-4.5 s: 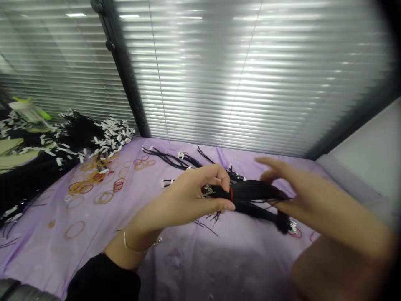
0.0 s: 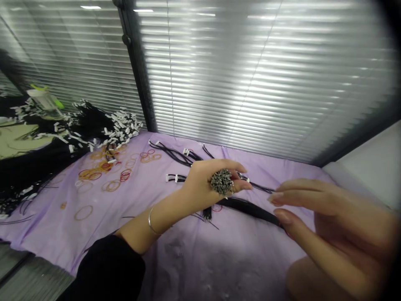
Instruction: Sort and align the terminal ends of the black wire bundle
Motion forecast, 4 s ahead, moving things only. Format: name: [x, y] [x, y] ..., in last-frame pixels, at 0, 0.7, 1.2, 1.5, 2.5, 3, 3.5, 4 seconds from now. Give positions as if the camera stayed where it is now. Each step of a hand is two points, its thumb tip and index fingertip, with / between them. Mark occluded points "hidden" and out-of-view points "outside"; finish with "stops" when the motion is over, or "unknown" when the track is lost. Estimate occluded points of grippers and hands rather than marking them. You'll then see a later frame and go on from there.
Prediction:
black wire bundle with metal terminals: [221, 183] [229, 178] [230, 182] [231, 185] [223, 167] [223, 168] [223, 167] [221, 166]
left hand: [252, 189]/[247, 174] [238, 186]/[241, 168] [241, 189]/[239, 173] [239, 193]/[239, 177] [236, 177]/[235, 160] [236, 178]/[237, 161] [237, 176]/[236, 160] [239, 178]/[233, 162]
right hand: [275, 211]/[270, 209] [242, 197]/[242, 191] [247, 195]/[248, 189] [249, 197]/[248, 197] [248, 192]/[247, 192] [246, 194]/[247, 192] [247, 192]/[245, 193] [242, 203]/[238, 202]

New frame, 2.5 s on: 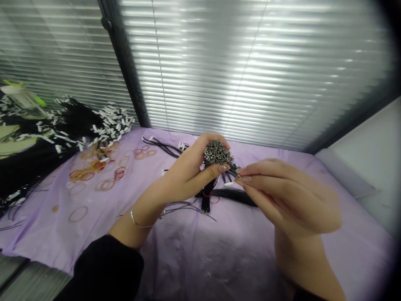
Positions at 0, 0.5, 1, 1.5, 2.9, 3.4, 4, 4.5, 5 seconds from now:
black wire bundle with metal terminals: [216, 159] [216, 159] [216, 158] [214, 157] [202, 173] [196, 169] [197, 158] [207, 174] [212, 178]
left hand: [229, 168]/[228, 151] [229, 169]/[230, 151] [230, 167]/[229, 150] [232, 169]/[226, 153] [230, 195]/[219, 174] [226, 196]/[215, 174] [230, 168]/[216, 161] [236, 190]/[224, 173] [239, 196]/[228, 178]
right hand: [242, 182]/[241, 183] [240, 184]/[241, 182] [241, 183]/[239, 183] [236, 193]/[232, 193] [232, 186]/[229, 183] [228, 177]/[225, 176] [225, 181]/[222, 180] [228, 186]/[229, 181] [227, 190]/[229, 188]

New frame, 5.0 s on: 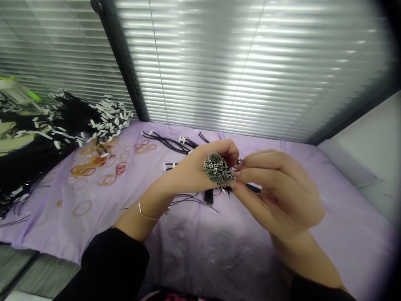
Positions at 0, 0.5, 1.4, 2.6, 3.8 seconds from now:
black wire bundle with metal terminals: [217, 170] [212, 170] [215, 170] [215, 160] [218, 167]
left hand: [244, 187]/[233, 170] [242, 192]/[232, 169] [238, 186]/[230, 167] [237, 171]/[227, 159] [240, 185]/[232, 167]
right hand: [232, 181]/[235, 179] [234, 177]/[238, 179] [233, 175]/[234, 179] [239, 170]/[244, 164] [245, 169]/[246, 167]

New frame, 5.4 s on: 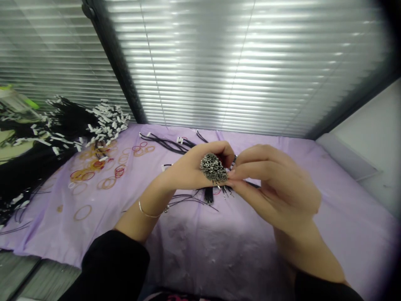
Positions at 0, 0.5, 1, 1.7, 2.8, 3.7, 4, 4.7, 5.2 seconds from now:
black wire bundle with metal terminals: [213, 169] [213, 169] [208, 170] [209, 171] [211, 170] [206, 149] [211, 156] stops
left hand: [235, 190]/[230, 170] [236, 189]/[228, 170] [229, 189]/[225, 172] [229, 193]/[224, 173] [231, 192]/[224, 171] [230, 153]/[216, 148] [234, 169]/[220, 155] [232, 173]/[223, 159] [232, 177]/[221, 160]
right hand: [229, 178]/[232, 178] [229, 178]/[230, 178] [234, 177]/[233, 178] [229, 183]/[230, 179] [234, 174]/[238, 175] [229, 168]/[234, 167] [229, 162]/[232, 158] [230, 166]/[231, 165] [235, 163]/[237, 164]

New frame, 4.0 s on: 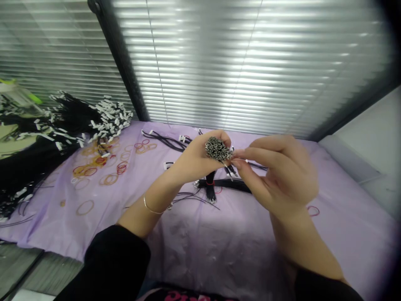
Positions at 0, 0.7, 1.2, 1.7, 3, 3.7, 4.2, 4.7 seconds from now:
black wire bundle with metal terminals: [216, 153] [218, 156] [215, 156] [208, 147] [219, 160] [217, 159] [214, 159] [207, 145]
left hand: [239, 167]/[225, 153] [237, 171]/[228, 157] [237, 174]/[226, 158] [235, 158]/[223, 149] [236, 181]/[231, 162] [237, 180]/[229, 161] [233, 178]/[225, 161] [230, 151]/[220, 146]
right hand: [235, 160]/[239, 155] [235, 164]/[237, 163] [240, 161]/[243, 161] [235, 170]/[234, 169] [236, 173]/[237, 175] [239, 168]/[244, 170] [239, 163]/[245, 164] [230, 163]/[231, 166]

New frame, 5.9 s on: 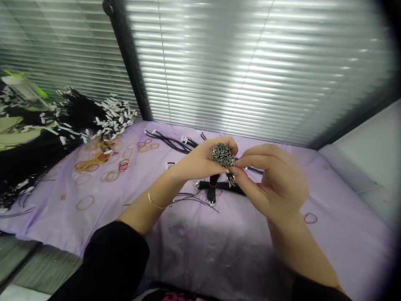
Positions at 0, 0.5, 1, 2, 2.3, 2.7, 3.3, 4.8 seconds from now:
black wire bundle with metal terminals: [222, 156] [223, 157] [223, 156] [212, 155] [212, 152] [216, 153] stops
left hand: [239, 176]/[231, 160] [237, 174]/[231, 160] [237, 173]/[230, 160] [231, 171]/[223, 156] [230, 168]/[222, 154] [234, 169]/[225, 156] [236, 169]/[227, 157] [234, 174]/[225, 158]

